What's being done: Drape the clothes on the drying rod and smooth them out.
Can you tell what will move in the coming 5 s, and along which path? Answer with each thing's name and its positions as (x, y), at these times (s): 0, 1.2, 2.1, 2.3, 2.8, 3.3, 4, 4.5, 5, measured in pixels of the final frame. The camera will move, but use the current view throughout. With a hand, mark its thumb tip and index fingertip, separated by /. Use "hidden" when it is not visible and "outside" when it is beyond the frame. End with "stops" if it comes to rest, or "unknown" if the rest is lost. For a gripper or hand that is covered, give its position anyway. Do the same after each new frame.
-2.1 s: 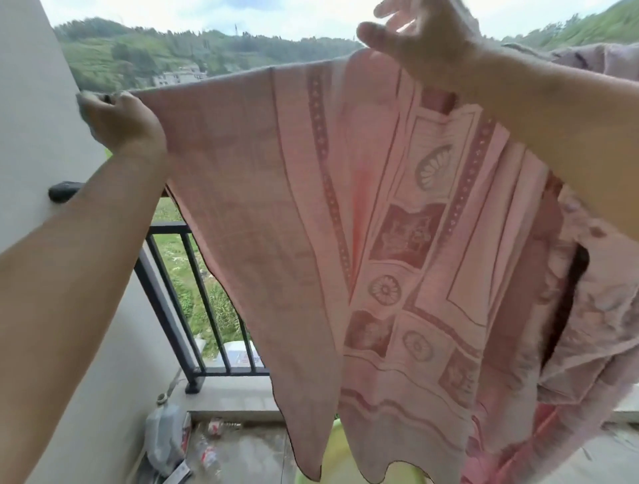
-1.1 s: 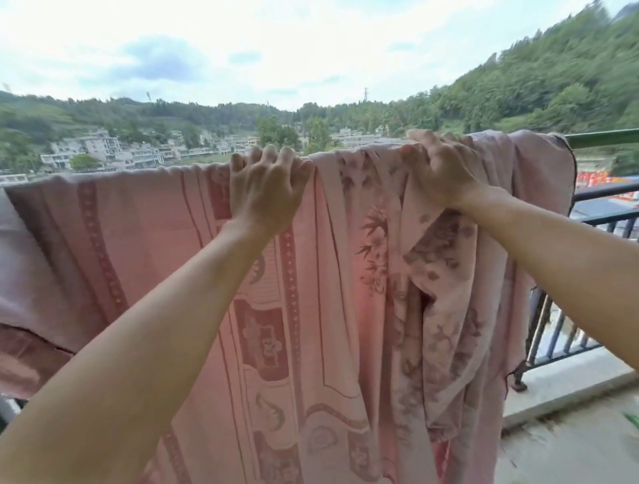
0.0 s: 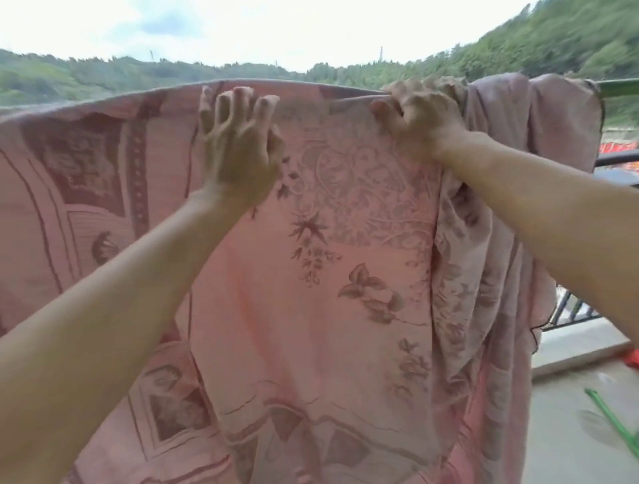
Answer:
pink patterned bed sheet: (300, 279) (441, 203) (462, 197) (465, 198) (449, 200) (467, 186) (468, 200) (510, 193) (558, 192)
left hand: (267, 124)/(263, 105) (452, 2)/(453, 7) (505, 72)/(480, 98) (507, 79)/(481, 106) (523, 67)/(473, 105) (530, 43)/(481, 90) (525, 65)/(524, 48) (612, 69)/(561, 65) (618, 66)/(567, 99)
right hand: (372, 101)/(386, 95) (512, 80)/(523, 84) (583, 103)/(578, 76) (611, 38)/(605, 34) (553, 66)/(553, 66) outside/(590, 28) outside outside outside

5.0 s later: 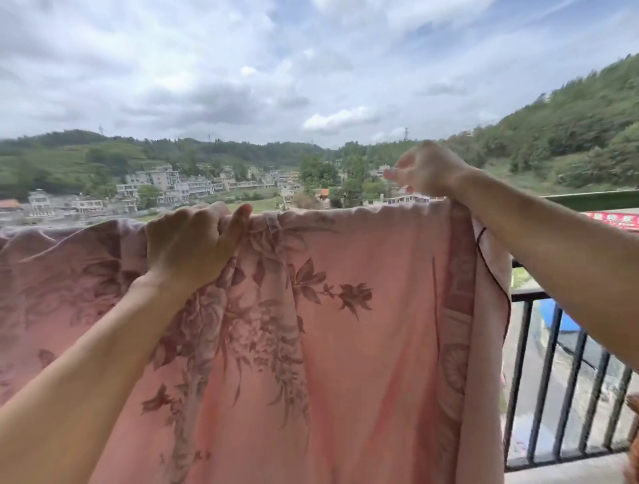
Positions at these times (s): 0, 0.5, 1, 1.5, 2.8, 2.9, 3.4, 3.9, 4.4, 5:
pink patterned bed sheet: (240, 344) (262, 349) (286, 353) (358, 343) (533, 324) (539, 328) (181, 341) stops
left hand: (248, 204)/(219, 235) (246, 208)/(215, 185) (329, 215)/(320, 200) (452, 210)/(410, 198) (621, 175)/(574, 199) (636, 184)/(593, 207) (443, 287)/(426, 274) outside unknown
right hand: (382, 177)/(397, 190) (425, 129)/(448, 151) (496, 208)/(498, 205) (597, 144)/(589, 155) outside outside (567, 255)/(536, 236) outside outside outside

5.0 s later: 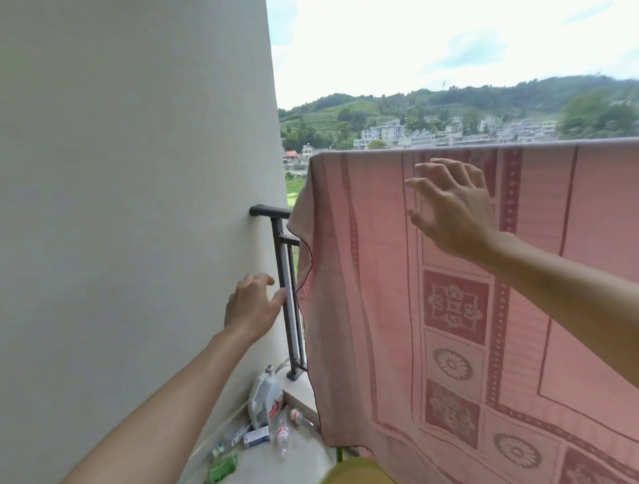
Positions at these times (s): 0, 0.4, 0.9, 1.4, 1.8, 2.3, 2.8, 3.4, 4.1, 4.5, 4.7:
pink patterned bed sheet: (489, 309) (447, 284) (406, 291) (392, 306) (399, 286) (426, 287) (567, 314) outside outside outside hidden
left hand: (283, 287)/(271, 282) (306, 211)/(304, 214) (284, 231)/(285, 236) (291, 223)/(286, 216) (299, 180)/(298, 187) (356, 153)/(359, 133) (526, 163)/(520, 139) outside outside outside outside
right hand: (410, 213)/(414, 185) (417, 153)/(421, 147) (413, 231)/(417, 227) (381, 266)/(392, 259) (416, 153)/(430, 143) (436, 158)/(461, 128) outside outside unknown

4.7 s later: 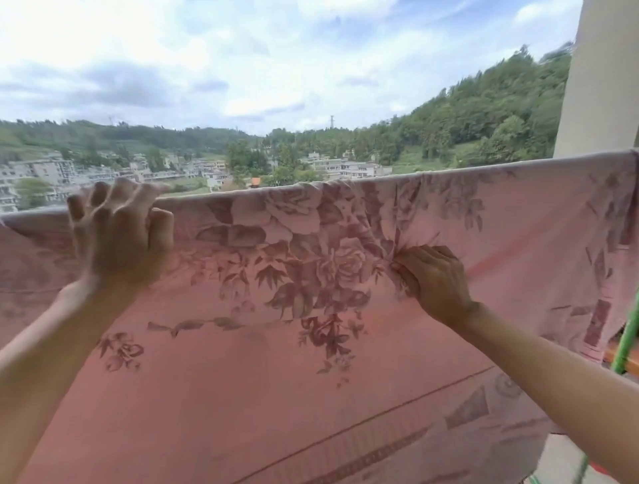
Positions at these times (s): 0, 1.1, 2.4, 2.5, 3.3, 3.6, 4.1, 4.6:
pink patterned bed sheet: (300, 329) (422, 276) (555, 237) (563, 235) (622, 246) (624, 242) outside outside
left hand: (161, 201)/(161, 192) (412, 161)/(385, 172) (602, 139)/(574, 148) (619, 140)/(589, 154) (625, 152)/(597, 151) (637, 145)/(618, 163) outside/(637, 151) outside
right hand: (397, 261)/(400, 264) (545, 243)/(539, 245) (616, 152)/(616, 151) (622, 151)/(620, 154) outside outside outside outside

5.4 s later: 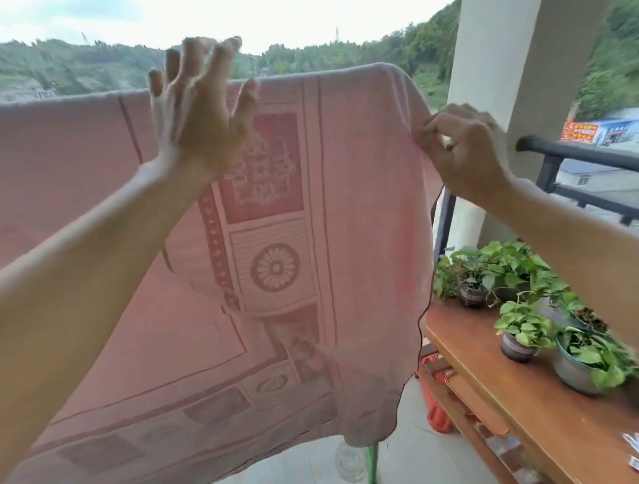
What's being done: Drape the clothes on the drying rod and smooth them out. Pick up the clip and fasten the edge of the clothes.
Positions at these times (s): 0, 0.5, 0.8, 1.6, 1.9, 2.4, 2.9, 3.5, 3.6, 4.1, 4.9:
pink patterned bed sheet: (215, 274) (217, 263) (209, 267) (232, 254) stops
white plastic clip: hidden hidden hidden outside outside outside outside outside outside (606, 350) (501, 161)
white plastic clip: hidden hidden hidden outside outside outside outside outside (634, 440) (539, 333) (450, 169)
left hand: (253, 77)/(236, 55) (244, 22)/(250, 37) (256, 51)/(244, 69) (345, 176)/(347, 172) (467, 309)/(460, 308) (579, 416)/(571, 414) (636, 453)/(629, 452) (637, 459)/(633, 453) (635, 443)/(625, 435) (539, 342)/(537, 326) (456, 161)/(452, 155)
right hand: (416, 125)/(424, 138) (436, 7)/(440, 39) (414, 48)/(423, 77) (481, 164)/(486, 168) (539, 336)/(551, 335) outside outside outside outside (605, 360)/(597, 344) (484, 168)/(479, 157)

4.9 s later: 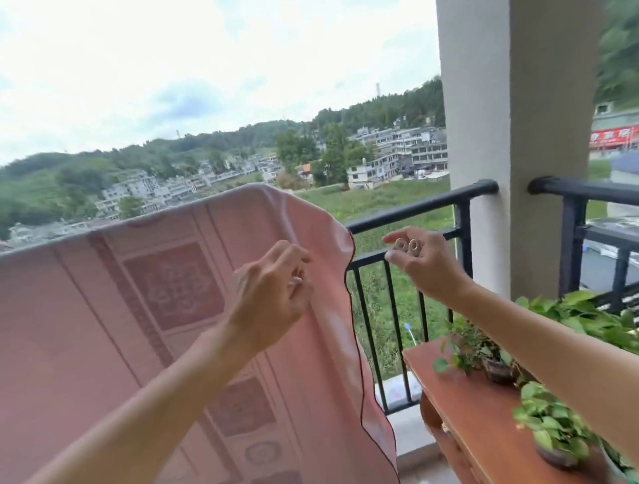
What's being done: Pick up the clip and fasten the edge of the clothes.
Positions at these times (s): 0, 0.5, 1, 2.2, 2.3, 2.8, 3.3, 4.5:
pink patterned bed sheet: (185, 349) (221, 316) (249, 295) (245, 302) (245, 302) (241, 301) (225, 310) (217, 342)
white plastic clip: (407, 247) (366, 203) (401, 148) (360, 238) (368, 249) (353, 219) (314, 228) (319, 243)
white plastic clip: (296, 281) hidden hidden hidden hidden hidden hidden (320, 432)
left hand: (307, 270)/(309, 262) (297, 178)/(294, 163) (335, 173)/(324, 169) (302, 210)/(293, 199) (299, 209)/(291, 197) (317, 207)/(315, 204) (317, 199)/(319, 198) (328, 451)/(331, 417)
right hand: (387, 256)/(384, 244) (334, 175)/(333, 192) (378, 152)/(379, 149) (335, 237)/(336, 237) (361, 226)/(350, 239) (368, 210)/(364, 208) (327, 217)/(326, 218) (381, 429)/(381, 431)

